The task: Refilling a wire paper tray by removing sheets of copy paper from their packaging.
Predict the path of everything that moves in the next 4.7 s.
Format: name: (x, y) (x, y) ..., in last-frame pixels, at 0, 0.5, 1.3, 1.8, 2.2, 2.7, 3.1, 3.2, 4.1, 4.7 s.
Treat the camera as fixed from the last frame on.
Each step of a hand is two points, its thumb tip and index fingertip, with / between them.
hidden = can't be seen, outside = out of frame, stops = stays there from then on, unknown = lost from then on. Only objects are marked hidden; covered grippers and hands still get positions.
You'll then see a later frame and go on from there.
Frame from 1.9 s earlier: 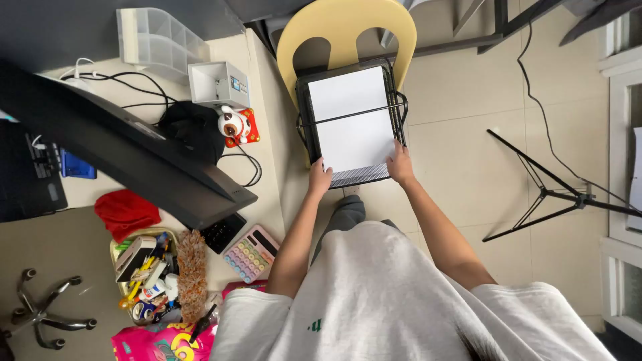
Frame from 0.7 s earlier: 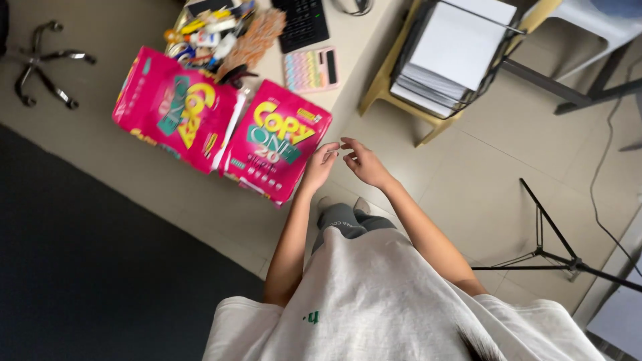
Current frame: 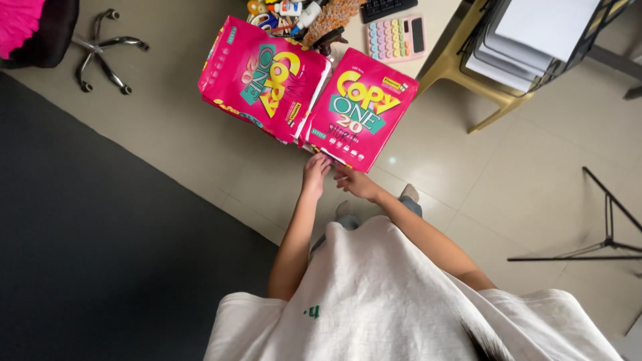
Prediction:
stack of white copy paper: hidden hidden hidden hidden hidden (341, 144) (333, 150) (330, 154) (302, 176) (348, 86)
left hand: (321, 157)/(323, 152) (319, 144)/(326, 143) (333, 144)/(330, 136) (332, 140)/(330, 137) (333, 138)/(333, 134) (328, 157)/(331, 152) (320, 146)/(316, 141) (315, 148)/(308, 141) (240, 173)/(248, 174) (301, 108)/(300, 100)
right hand: (339, 183)/(334, 167) (334, 166)/(337, 152) (355, 161)/(356, 158) (360, 161)/(358, 157) (354, 161)/(351, 158) (367, 158)/(364, 160) (360, 169)/(360, 175) (355, 177)/(354, 182) (327, 192)/(323, 185) (380, 124)/(380, 121)

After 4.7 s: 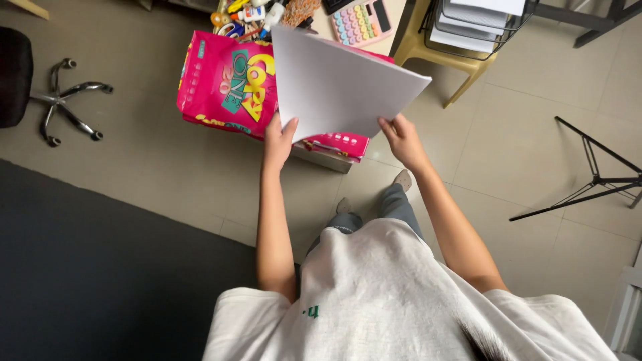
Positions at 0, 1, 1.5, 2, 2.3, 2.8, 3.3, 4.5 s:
stack of white copy paper: (341, 88) (359, 66) (454, 74) (484, 55) (482, 29) (465, 15) outside outside
left hand: (298, 119)/(295, 112) (320, 88)/(326, 94) (405, 60)/(414, 51) (472, 24)/(478, 2) (468, 2)/outside outside outside (433, 30)/(421, 27)
right hand: (380, 120)/(379, 117) (411, 78)/(397, 72) (515, 67)/(530, 36) (535, 55)/(545, 40) (526, 28)/(533, 14) (499, 18)/(497, 25) (504, 7)/(506, 3) (483, 38)/(482, 40)

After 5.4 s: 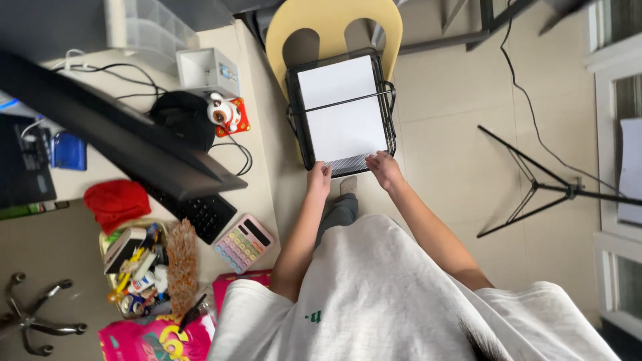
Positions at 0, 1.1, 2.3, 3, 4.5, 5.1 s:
left hand: (322, 160)/(323, 162) (217, 280)/(219, 265) (172, 259)/(179, 245) (171, 263)/(178, 250) (160, 279)/(149, 277) (164, 283)/(150, 281)
right hand: (376, 155)/(376, 150) (242, 269)/(233, 269) (188, 223)/(184, 218) (183, 229)/(183, 218) (174, 245)/(176, 232) (175, 245)/(173, 239)

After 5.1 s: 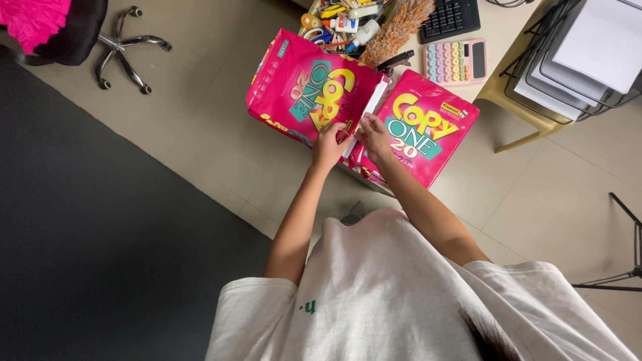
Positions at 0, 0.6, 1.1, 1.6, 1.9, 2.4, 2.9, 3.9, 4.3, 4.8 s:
stack of long white copy paper: (371, 106) (369, 112) (370, 112) (381, 117) (412, 133) (446, 155) (454, 138) (396, 133) (445, 120) (484, 177)
left hand: (351, 136)/(344, 126) (350, 134)/(344, 128) (348, 134)/(344, 130) (348, 139)/(343, 128) (345, 153)/(340, 147) (409, 165)/(408, 162) (418, 161)/(416, 157) (376, 157)/(371, 149) (413, 161)/(409, 160) (459, 175)/(451, 169)
right hand: (363, 119)/(363, 115) (362, 121)/(359, 122) (359, 121)/(360, 126) (390, 127)/(388, 130) (457, 154)/(456, 147) (497, 190)/(497, 185) (497, 162)/(507, 131) (435, 140)/(432, 133) (478, 157)/(479, 158) (509, 200)/(505, 198)

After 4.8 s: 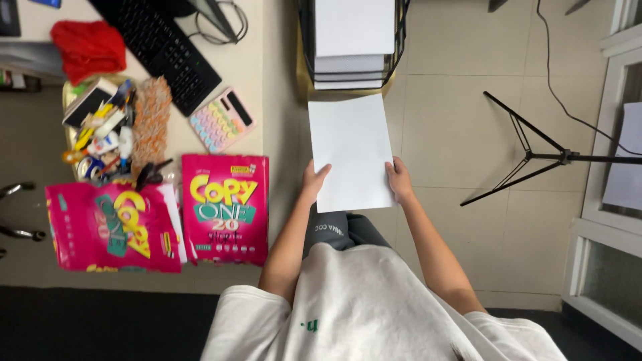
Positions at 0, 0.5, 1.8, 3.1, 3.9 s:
stack of long white copy paper: (352, 153) (378, 93) (390, 44) (403, 24) (322, 37)
left hand: (330, 165)/(324, 159) (345, 145)/(335, 141) (337, 105)/(332, 103) (346, 82)/(344, 79) (342, 96)/(341, 98)
right hand: (387, 160)/(384, 157) (395, 148)/(390, 147) (396, 104)/(391, 106) (402, 82)/(405, 80) (394, 98)/(402, 96)

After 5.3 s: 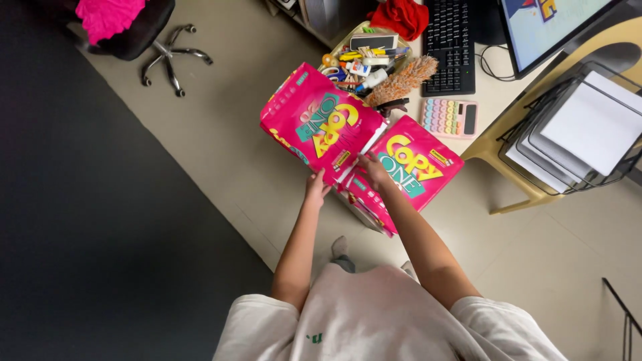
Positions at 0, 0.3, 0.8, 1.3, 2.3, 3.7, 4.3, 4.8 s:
large pink Copy One paper pack: (322, 122) (313, 117) (306, 145) (376, 127) (413, 173) stops
stack of white copy paper: hidden hidden hidden hidden (349, 158) (357, 159) (358, 161) (358, 168)
left hand: (324, 168)/(325, 169) (310, 159)/(310, 158) (280, 168)/(272, 152) (324, 161)/(325, 142) (337, 170)/(335, 171) (329, 178)/(328, 176) (326, 182)/(328, 187) (329, 180)/(335, 181)
right hand: (361, 156)/(363, 148) (339, 148)/(340, 140) (393, 154)/(363, 143) (402, 178)/(441, 145) (384, 177)/(388, 168) (356, 159)/(359, 162) (360, 168)/(364, 169) (376, 186)/(381, 187)

